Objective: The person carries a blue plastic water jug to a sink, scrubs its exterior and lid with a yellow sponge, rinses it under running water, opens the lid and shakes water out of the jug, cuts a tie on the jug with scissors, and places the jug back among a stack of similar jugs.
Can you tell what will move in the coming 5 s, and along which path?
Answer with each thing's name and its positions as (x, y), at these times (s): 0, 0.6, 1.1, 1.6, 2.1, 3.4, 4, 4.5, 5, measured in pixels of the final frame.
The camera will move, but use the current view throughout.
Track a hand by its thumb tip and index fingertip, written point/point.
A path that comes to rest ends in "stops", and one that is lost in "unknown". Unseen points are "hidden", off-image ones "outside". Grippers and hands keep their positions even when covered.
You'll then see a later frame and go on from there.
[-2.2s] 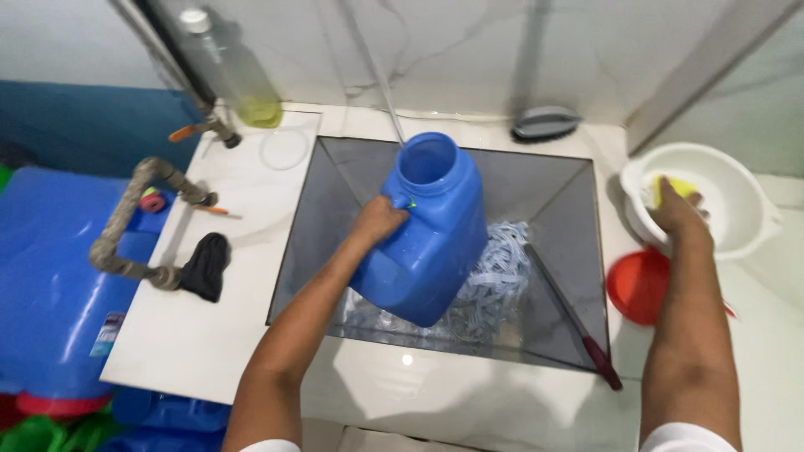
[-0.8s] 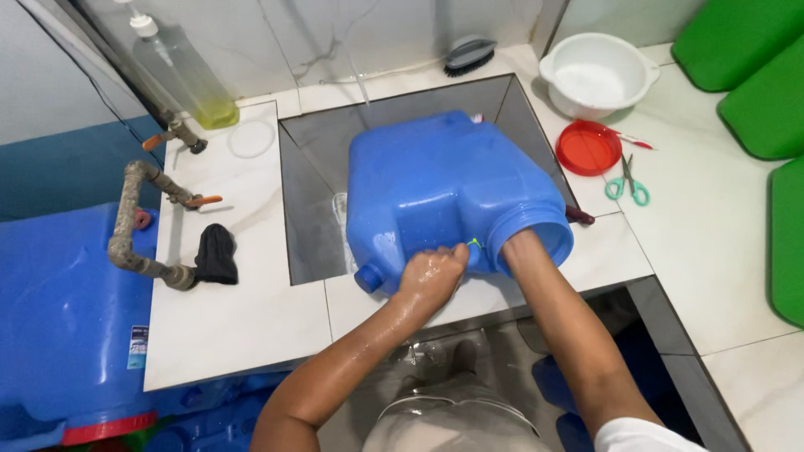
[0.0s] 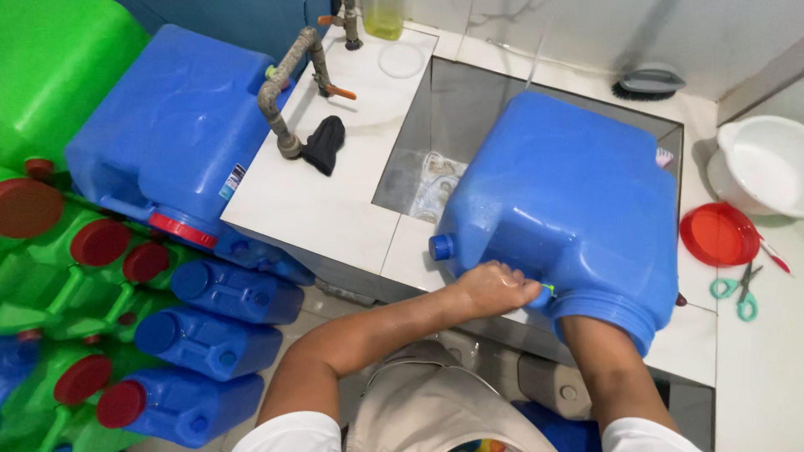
blue jug with blue spout cap: (572, 213) (567, 213) (556, 211) (569, 241) (559, 232) (518, 208) (505, 166) (508, 126) (502, 152)
left hand: (522, 289)/(518, 289) (513, 278)/(510, 276) (511, 273)/(512, 267) (496, 314)/(496, 309) (505, 306)/(506, 298) (510, 227)/(511, 222) (454, 156)/(446, 148) (463, 103)/(446, 105) (475, 136)/(468, 138)
right hand: (568, 204)/(551, 194) (585, 222)/(568, 206) (589, 228)/(581, 214) (562, 204)/(558, 191) (547, 196)/(544, 186) (549, 218)/(540, 215) (753, 156)/(759, 161) (517, 39)/(511, 46) (508, 43)/(507, 52)

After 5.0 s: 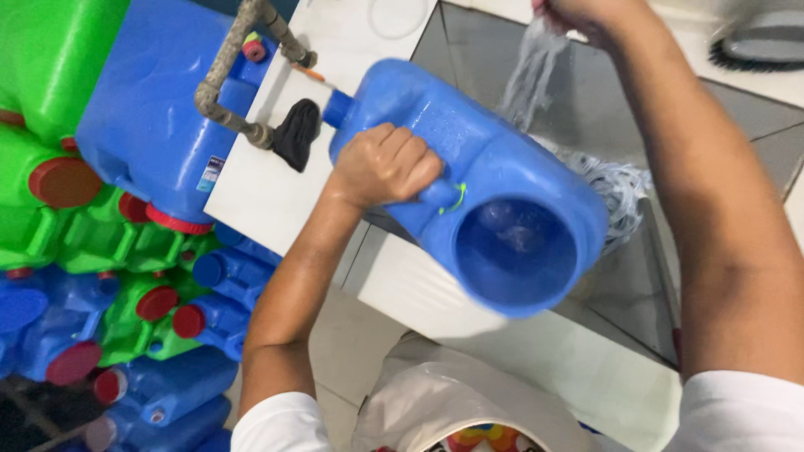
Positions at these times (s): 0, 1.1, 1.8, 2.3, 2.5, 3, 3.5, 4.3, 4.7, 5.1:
blue jug with blue spout cap: (465, 182) (530, 154) (481, 71) outside outside (619, 19) (710, 85) (704, 105) (674, 122) (709, 139)
orange valve lever: (312, 74) (312, 74) (312, 74) hidden hidden hidden hidden (268, 33) stops
left hand: (431, 158)/(416, 164) (519, 95)/(498, 102) (394, 129)/(420, 140) (247, 147)/(283, 145) (294, 144)/(327, 144) outside (304, 20)/(310, 21) (261, 4)/(265, 2) (278, 26)/(266, 8) (285, 28)/(259, 2)
right hand: outside/(520, 4) outside outside outside outside (673, 55)/(648, 64) (589, 143)/(573, 145) (589, 159)/(580, 154) (592, 167)/(586, 158) (598, 168)/(595, 157)

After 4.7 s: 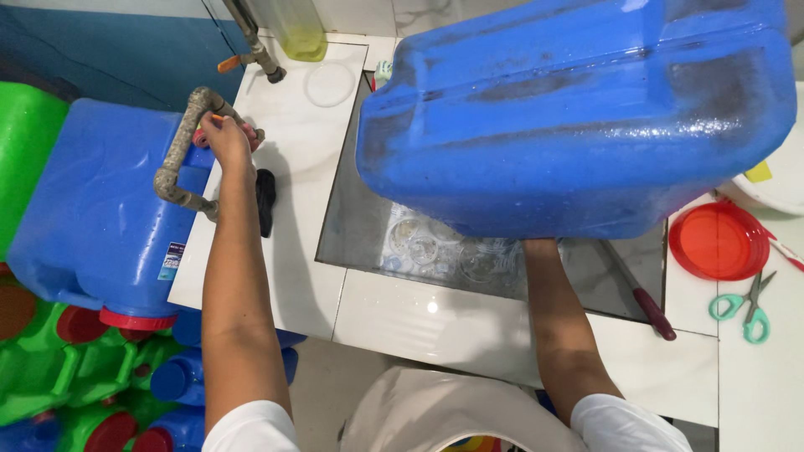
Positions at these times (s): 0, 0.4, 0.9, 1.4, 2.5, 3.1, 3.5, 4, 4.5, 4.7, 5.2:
blue jug with blue spout cap: (572, 119) (600, 125) (588, 129) (515, 125) (493, 161) (456, 188) (453, 189) (484, 169) (473, 183) (484, 190) (407, 17)
orange valve lever: (217, 118) (219, 118) (218, 121) (220, 125) (262, 140) stops
left hand: (227, 105)/(213, 93) (234, 106)/(206, 89) (232, 108)/(206, 91) (236, 111)/(211, 93) (387, 95)/(370, 56) (428, 170)/(412, 158) (429, 170)/(411, 161) (484, 119)/(476, 88) (472, 138)/(477, 133) (420, 161)/(425, 151) (319, 173)/(350, 162)
right hand: (524, 168)/(517, 163) (529, 167)/(523, 160) (526, 170)/(523, 159) (520, 169)/(520, 155) (583, 123)/(591, 95) (445, 59)/(440, 68) (448, 43)/(442, 57) (444, 31)/(436, 38) (470, 145)/(444, 102) (461, 140)/(457, 103) outside

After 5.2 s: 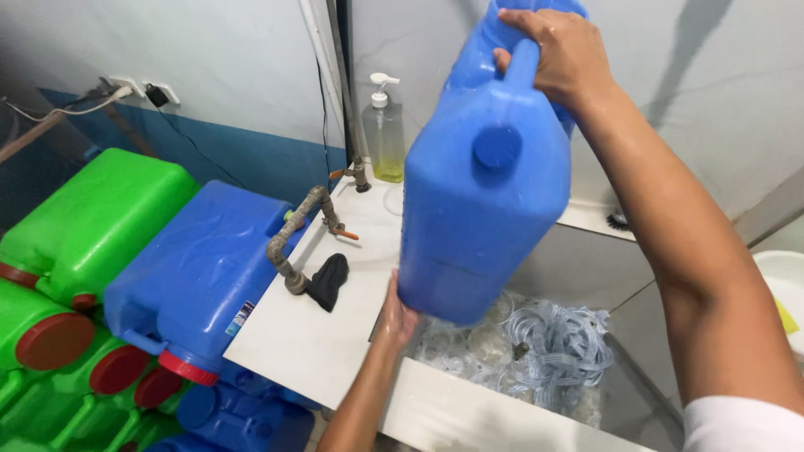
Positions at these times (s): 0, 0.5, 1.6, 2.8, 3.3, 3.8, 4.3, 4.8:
blue jug with blue spout cap: (487, 169) (442, 177) (464, 195) (680, 265) (670, 276) (611, 276) (583, 272) (565, 238)
orange valve lever: (348, 235) (348, 235) (348, 235) (322, 211) (316, 215) (317, 217) (326, 224) (333, 230)
left hand: (390, 268)/(412, 265) (325, 285)/(347, 279) (317, 269)/(349, 268) (315, 191)/(319, 192) (325, 208)/(320, 196) (330, 216)/(314, 199) (343, 239)/(328, 218) (430, 226)/(439, 218)
right hand: (498, 71)/(507, 32) (493, 61)/(514, 45) (529, 122)/(540, 105) (574, 288)/(572, 283) (567, 293)/(567, 288) (564, 300)/(565, 294) (563, 305)/(566, 298) (550, 278)/(555, 267)

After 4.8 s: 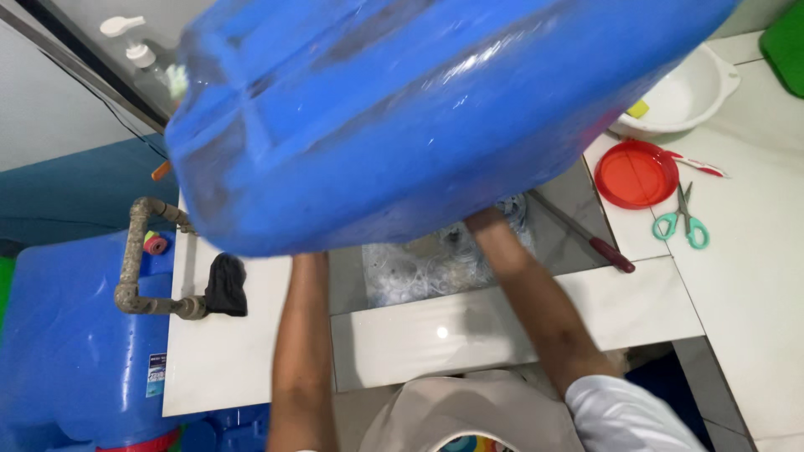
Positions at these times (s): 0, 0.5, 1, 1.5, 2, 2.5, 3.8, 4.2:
blue jug with blue spout cap: (427, 113) (468, 112) (447, 207) (416, 218) (417, 222) (330, 196) (320, 216) (340, 213)
round red jug lid: (637, 173) (637, 173) (637, 173) (624, 170) (375, 121) (353, 88) (355, 120) (480, 125)
orange valve lever: (192, 226) (204, 227) (215, 229) (215, 229) (215, 229) hidden hidden hidden
left hand: (288, 170)/(297, 154) (182, 183)/(173, 165) (441, 195)/(433, 171) (395, 217)/(387, 204) (394, 227)/(386, 218) (286, 207)/(274, 203) (272, 228)/(256, 221) (267, 196)/(241, 214)
right hand: (429, 162)/(431, 148) (519, 130)/(525, 113) (451, 187)/(450, 166) (585, 189)/(593, 177) (411, 147)/(394, 151) (402, 148)/(382, 139) (364, 134)/(367, 120) (463, 100)/(468, 86)

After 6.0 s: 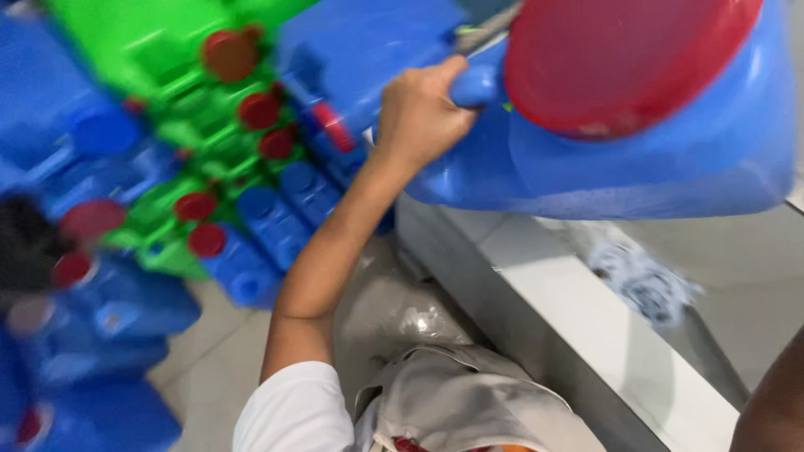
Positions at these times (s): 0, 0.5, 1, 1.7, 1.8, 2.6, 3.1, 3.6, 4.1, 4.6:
blue jug with blue spout cap: (603, 119) (141, 226) (138, 310) (203, 295) (203, 294) (203, 294) hidden hidden hidden hidden
round red jug lid: (628, 56) (24, 208) (91, 269) (178, 268) (168, 269) (168, 269) hidden hidden hidden hidden
blue jug with white-sealed red lid: hidden (92, 281) (92, 281) (92, 281) (92, 281) (99, 387) (76, 263) (703, 138) (646, 203) (673, 198)
left hand: (473, 102)/(464, 86) (75, 298)/(60, 300) (139, 307)/(122, 318) (199, 284)/(199, 295) (168, 283)/(158, 292) (113, 390)/(113, 402) (56, 334)/(44, 339) (560, 134)/(561, 96) (634, 183)/(621, 183) (707, 178)/(708, 153)

